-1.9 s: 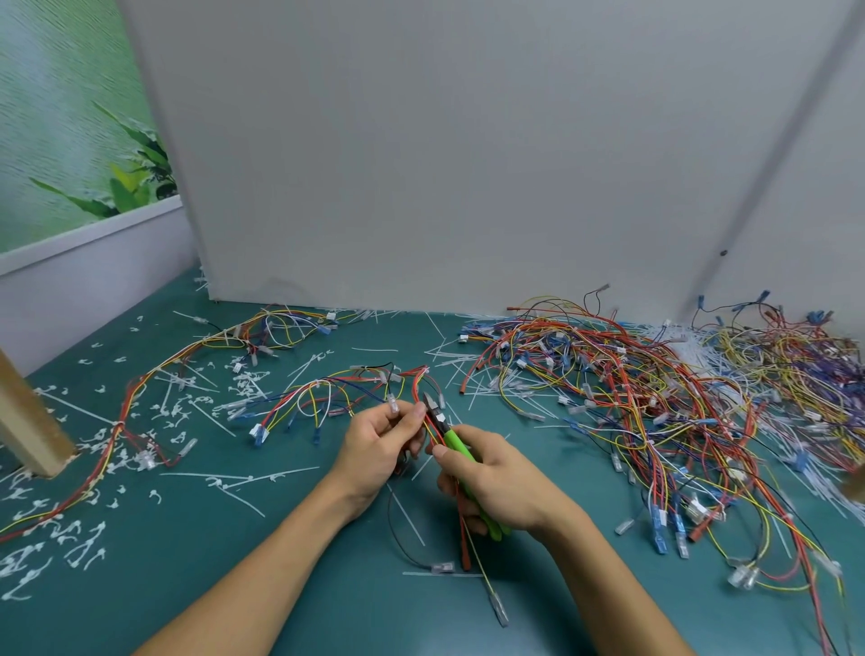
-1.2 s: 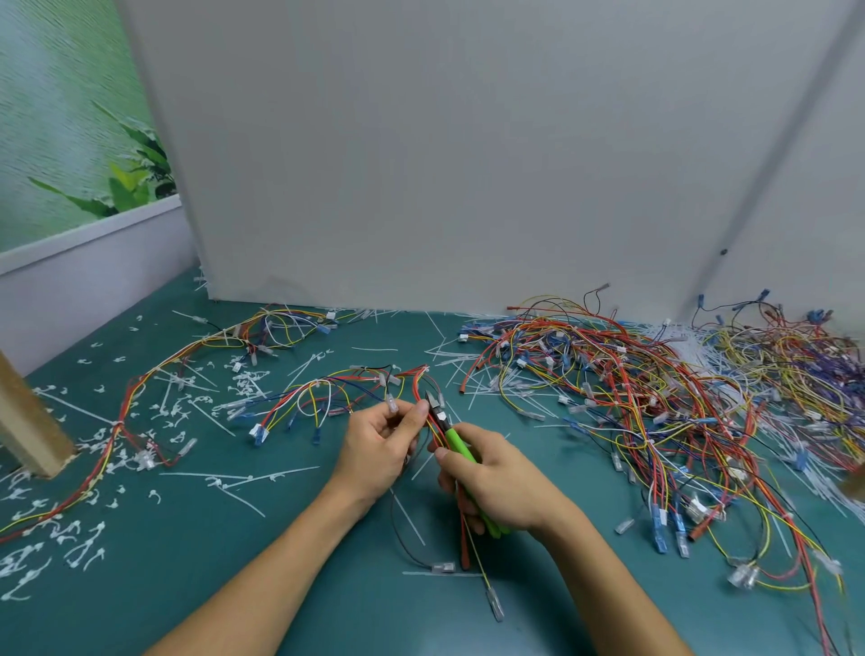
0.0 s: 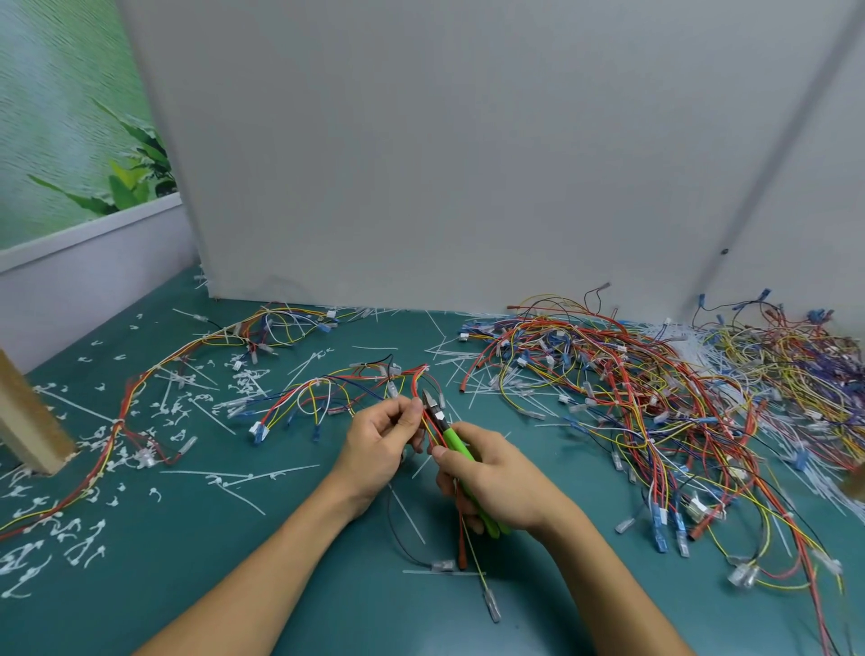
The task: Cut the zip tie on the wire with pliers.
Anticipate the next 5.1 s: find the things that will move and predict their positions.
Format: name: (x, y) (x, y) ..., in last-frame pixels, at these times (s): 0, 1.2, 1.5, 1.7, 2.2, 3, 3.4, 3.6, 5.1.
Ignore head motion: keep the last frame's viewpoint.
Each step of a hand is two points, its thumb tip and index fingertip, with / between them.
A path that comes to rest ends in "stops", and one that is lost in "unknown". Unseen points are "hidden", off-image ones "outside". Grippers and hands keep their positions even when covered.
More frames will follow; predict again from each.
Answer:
left hand: (420, 402)/(425, 431) (420, 398)/(419, 437) (423, 398)/(420, 437) (418, 402)/(417, 441) stops

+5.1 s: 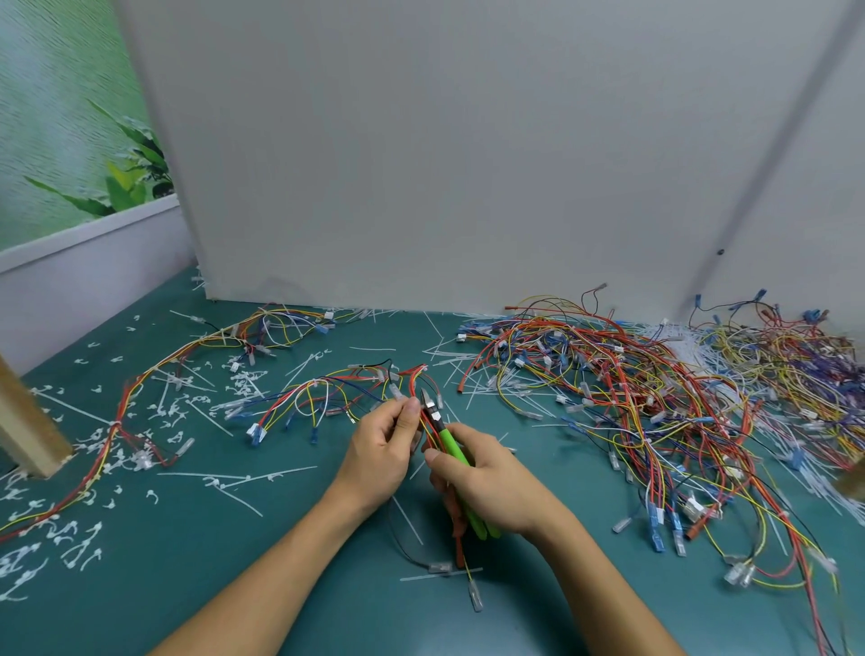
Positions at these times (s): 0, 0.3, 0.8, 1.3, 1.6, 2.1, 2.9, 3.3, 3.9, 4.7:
green-handled cutting pliers: (454, 449) (455, 450) (455, 450) (452, 451) (449, 453) (448, 452) (454, 451) (455, 450) (455, 451) (472, 447)
left hand: (417, 400)/(411, 437) (418, 401)/(415, 436) (418, 403)/(409, 442) (411, 393)/(423, 431) (386, 379)/(438, 414) (388, 375)/(436, 415) (416, 407)/(421, 431) (418, 403)/(420, 427) (412, 402)/(416, 426) (413, 400)/(423, 414)
right hand: (427, 453)/(439, 463) (430, 452)/(441, 463) (430, 451)/(440, 463) (427, 454)/(435, 465) (424, 456)/(438, 470) (420, 458)/(431, 469) (428, 450)/(441, 463) (427, 448)/(435, 458) (430, 455)/(435, 463) (444, 425)/(444, 436)

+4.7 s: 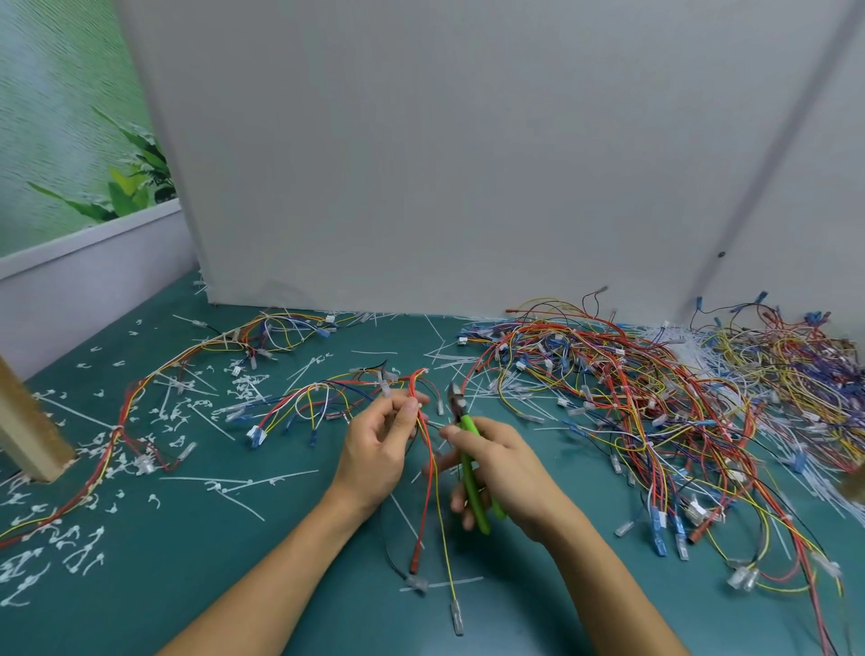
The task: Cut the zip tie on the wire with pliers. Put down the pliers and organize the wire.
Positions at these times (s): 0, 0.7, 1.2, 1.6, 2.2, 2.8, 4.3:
green-handled cutting pliers: (473, 450) (501, 450) (503, 444) (497, 432) (510, 439) stops
multicolored wire harness: (392, 381) (415, 364) (430, 284) (460, 259) (485, 224) (522, 274) (488, 281)
left hand: (414, 404)/(424, 418) (404, 364)/(413, 393) (360, 249)/(357, 283) (373, 231)/(373, 263) (368, 205)/(371, 236) (417, 246)/(431, 275) (422, 274)/(427, 276)
right hand: (445, 429)/(446, 440) (477, 439)/(501, 427) (477, 432)/(504, 416) (461, 416)/(478, 400) (455, 321)/(457, 342) (558, 224)/(553, 199) (535, 307)/(519, 287)

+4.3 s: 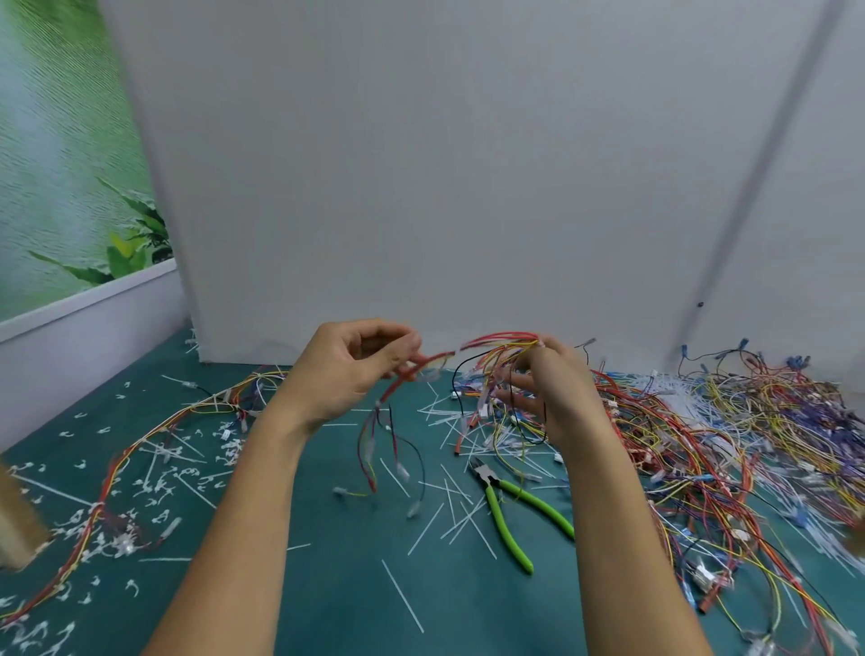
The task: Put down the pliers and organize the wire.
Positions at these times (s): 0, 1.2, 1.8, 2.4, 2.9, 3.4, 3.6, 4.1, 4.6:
multicolored wire harness: (480, 344) (463, 342) (461, 329) (444, 311) (427, 289) (428, 291) (429, 290) (429, 299) (450, 332)
left hand: (416, 342)/(420, 342) (408, 334)/(418, 326) (432, 342)/(435, 355) (416, 324)/(421, 336) (382, 301)/(400, 315) (388, 301)/(409, 313) (390, 301)/(411, 312) (400, 307)/(410, 328) (429, 356)/(426, 366)
right hand: (526, 366)/(509, 346) (498, 322)/(494, 297) (457, 341)/(468, 300) (500, 306)/(463, 298) (484, 364)/(460, 327) (430, 377)/(433, 341) (415, 402)/(426, 333) (455, 366)/(439, 332) (477, 324)/(463, 333)

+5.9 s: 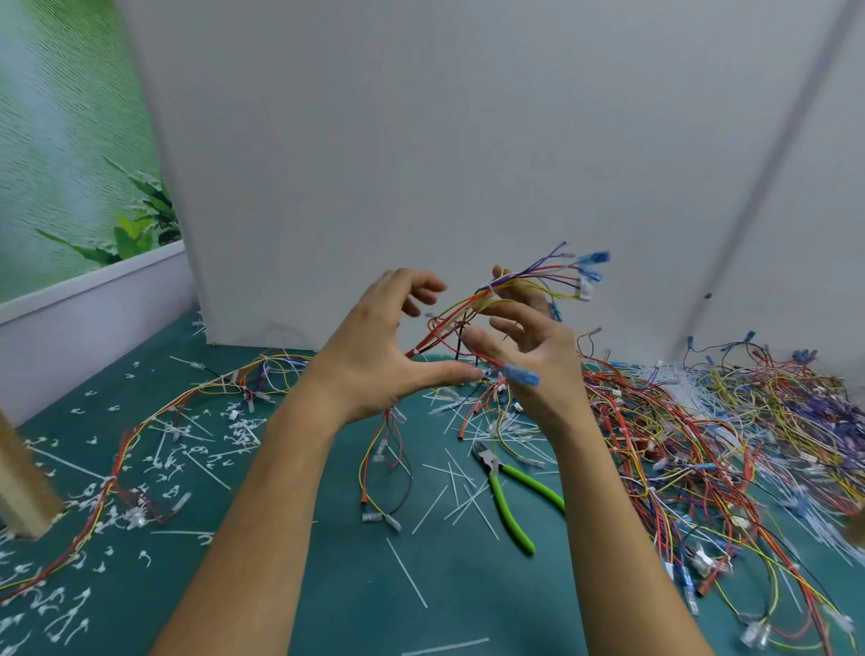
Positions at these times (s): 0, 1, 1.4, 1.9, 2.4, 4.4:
multicolored wire harness: (447, 326) (441, 322) (435, 320) (435, 320) (438, 323) (459, 267)
left hand: (478, 375)/(449, 296) (405, 277)/(418, 296) (389, 265)/(404, 286) (398, 267)/(412, 277) (420, 277)/(418, 273) (357, 299)/(359, 270)
right hand: (461, 333)/(474, 317) (488, 310)/(481, 331) (500, 301)/(490, 308) (500, 288)/(486, 287) (455, 334)/(491, 283) (520, 341)/(509, 308)

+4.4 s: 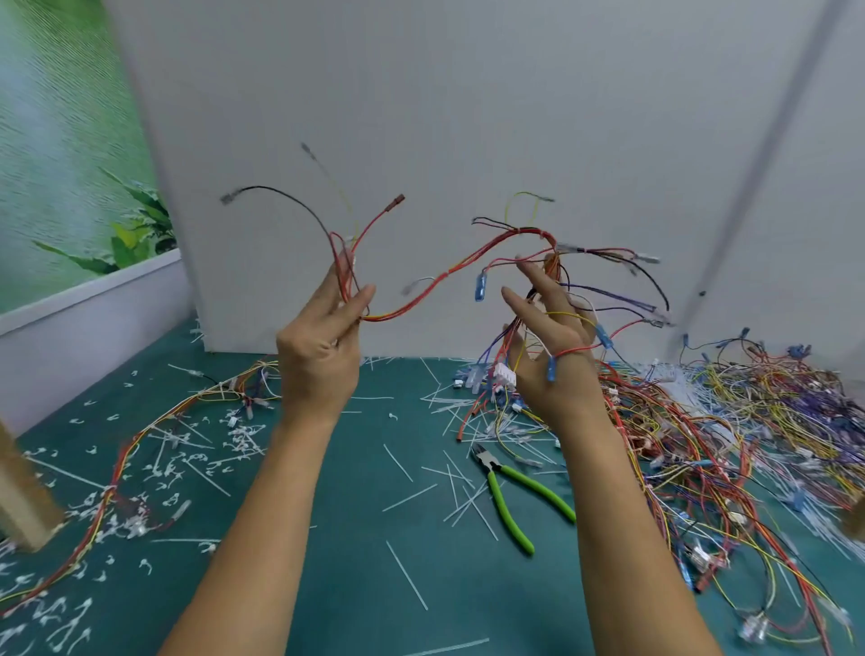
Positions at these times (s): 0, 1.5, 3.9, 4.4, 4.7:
multicolored wire harness: (453, 271) (466, 276) (474, 251) (479, 305) (466, 314)
left hand: (353, 304)/(353, 275) (336, 299)/(353, 286) (370, 314)/(385, 314) (383, 315)/(389, 310) (353, 291)/(367, 301)
right hand: (514, 343)/(503, 310) (581, 335)/(556, 307) (622, 288)/(601, 262) (595, 294)/(582, 293) (547, 301)/(538, 303)

